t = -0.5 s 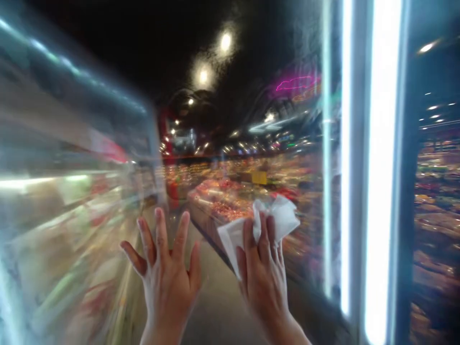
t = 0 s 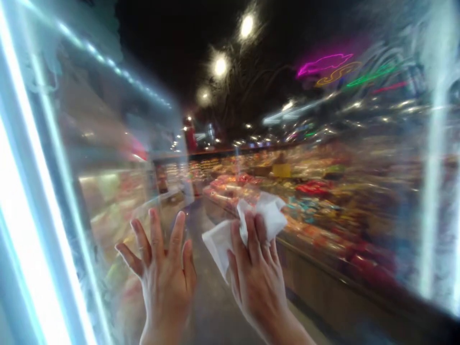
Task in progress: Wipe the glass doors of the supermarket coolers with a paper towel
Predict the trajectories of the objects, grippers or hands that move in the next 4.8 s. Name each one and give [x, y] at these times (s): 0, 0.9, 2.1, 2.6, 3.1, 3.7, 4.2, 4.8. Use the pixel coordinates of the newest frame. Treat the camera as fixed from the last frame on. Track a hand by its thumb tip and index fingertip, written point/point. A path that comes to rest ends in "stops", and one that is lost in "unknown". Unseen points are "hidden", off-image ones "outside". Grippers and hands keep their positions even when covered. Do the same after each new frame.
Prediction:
white paper towel: [246, 228] [203, 250] [394, 301] [370, 207] [269, 140] [182, 153] [190, 108] [334, 119]
left hand: [187, 243]/[181, 215] [163, 288]/[148, 266] [330, 305]/[347, 279] [298, 258]/[319, 233] [210, 203]/[215, 172] [136, 191]/[135, 163] [143, 198]/[141, 168] [250, 187]/[255, 147]
right hand: [233, 244]/[235, 216] [188, 278]/[190, 252] [366, 302]/[386, 278] [341, 235]/[365, 197] [258, 191]/[262, 145] [183, 205]/[170, 151] [181, 169]/[181, 109] [308, 165]/[318, 106]

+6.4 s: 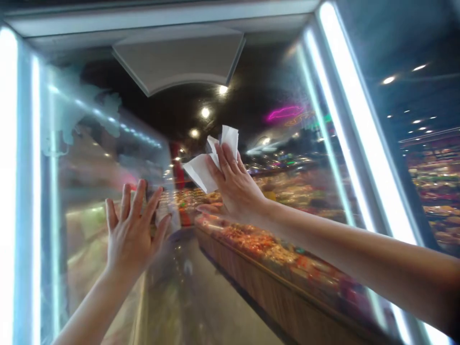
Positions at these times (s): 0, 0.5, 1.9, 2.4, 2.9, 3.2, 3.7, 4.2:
white paper towel: [212, 160] [161, 212] [127, 191] [184, 129] [266, 140] [312, 121] [295, 177] [248, 253]
left hand: [163, 224]/[160, 195] [136, 239]/[128, 210] [111, 245]/[99, 218] [141, 210]/[131, 184] [229, 198]/[223, 167] [264, 187]/[262, 157] [257, 228]/[261, 195] [195, 291]/[193, 263]
right hand: [200, 220]/[206, 163] [146, 260]/[144, 198] [120, 202]/[111, 182] [177, 154]/[169, 134] [262, 156]/[250, 134] [300, 143]/[291, 121] [286, 191]/[284, 164] [238, 262]/[231, 238]

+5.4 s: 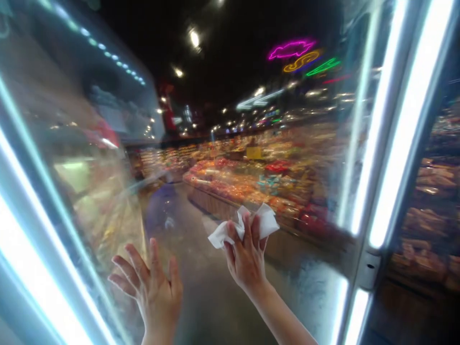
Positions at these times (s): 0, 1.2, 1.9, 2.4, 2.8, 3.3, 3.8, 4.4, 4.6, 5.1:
white paper towel: [244, 225] [282, 186] [323, 194] [292, 223] [234, 235] [213, 267] [236, 279] [315, 264] [323, 229] [338, 212]
left hand: [172, 257]/[153, 239] [233, 228]/[222, 209] [243, 227]/[247, 205] [208, 248]/[209, 230] [173, 263]/[164, 245] [164, 285]/[150, 271] [183, 293]/[174, 281] [252, 291]/[260, 277] [275, 258]/[282, 239] [287, 245]/[296, 225]
right hand: [229, 233]/[230, 215] [270, 204]/[268, 182] [302, 205]/[319, 184] [270, 229]/[281, 210] [216, 242]/[222, 222] [201, 274]/[201, 259] [226, 285]/[226, 271] [299, 273]/[310, 258] [303, 244]/[317, 225] [322, 226]/[348, 207]

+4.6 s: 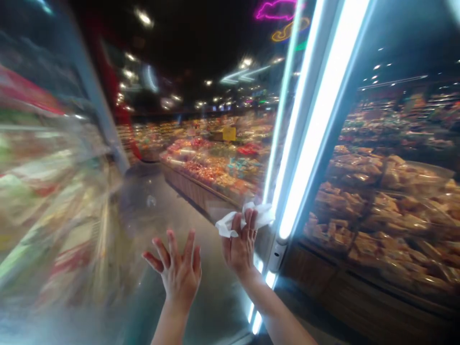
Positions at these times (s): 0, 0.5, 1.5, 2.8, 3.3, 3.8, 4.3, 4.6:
white paper towel: [243, 219] [257, 202] [158, 224] [161, 247] [232, 240] [248, 55] [265, 60] [220, 174]
left hand: [194, 248]/[192, 233] [206, 236]/[206, 218] [89, 267]/[58, 252] [101, 286]/[73, 278] [149, 289]/[134, 285] [121, 165]/[106, 114] [177, 143]/[178, 84] [180, 195]/[180, 156]
right hand: [226, 233]/[236, 216] [243, 216]/[263, 198] [138, 245]/[136, 226] [152, 261]/[143, 244] [215, 252]/[221, 243] [213, 110]/[225, 49] [231, 110]/[248, 59] [206, 182]/[211, 148]

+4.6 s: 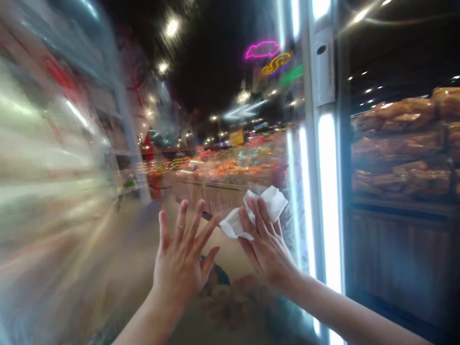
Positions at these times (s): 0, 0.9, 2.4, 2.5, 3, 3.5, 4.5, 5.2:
white paper towel: [254, 212] [157, 222] [215, 208] [248, 170] [287, 166] outside outside outside
left hand: [219, 233]/[219, 199] [119, 262]/[96, 235] unknown
right hand: [239, 220]/[244, 191] [150, 239]/[130, 212] [207, 235]/[202, 205] [232, 206]/[232, 176] [277, 195]/[288, 166] outside outside outside

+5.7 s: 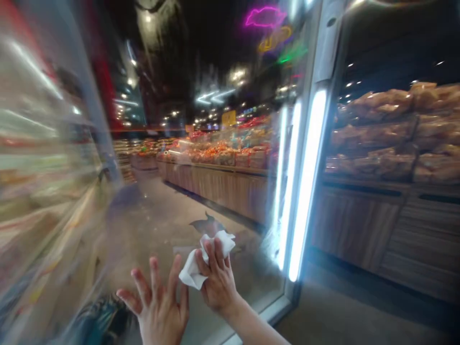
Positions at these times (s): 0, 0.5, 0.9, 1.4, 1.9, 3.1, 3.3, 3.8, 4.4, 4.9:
white paper towel: [206, 258] [256, 235] [269, 223] [275, 183] [254, 161] [178, 113] [140, 93] [75, 76] outside outside
left hand: [184, 272]/[174, 251] [242, 260]/[243, 242] [248, 252]/[256, 233] [233, 231]/[239, 206] [214, 190]/[230, 168] [61, 130]/[10, 0] [6, 115]/outside outside outside [105, 7]/outside
right hand: [200, 261]/[197, 239] [245, 249]/[254, 230] [259, 239]/[271, 222] [259, 209]/[276, 187] [240, 166]/[255, 137] [160, 152]/[148, 79] [118, 140]/[95, 55] [42, 129]/[1, 36] outside [185, 7]/outside

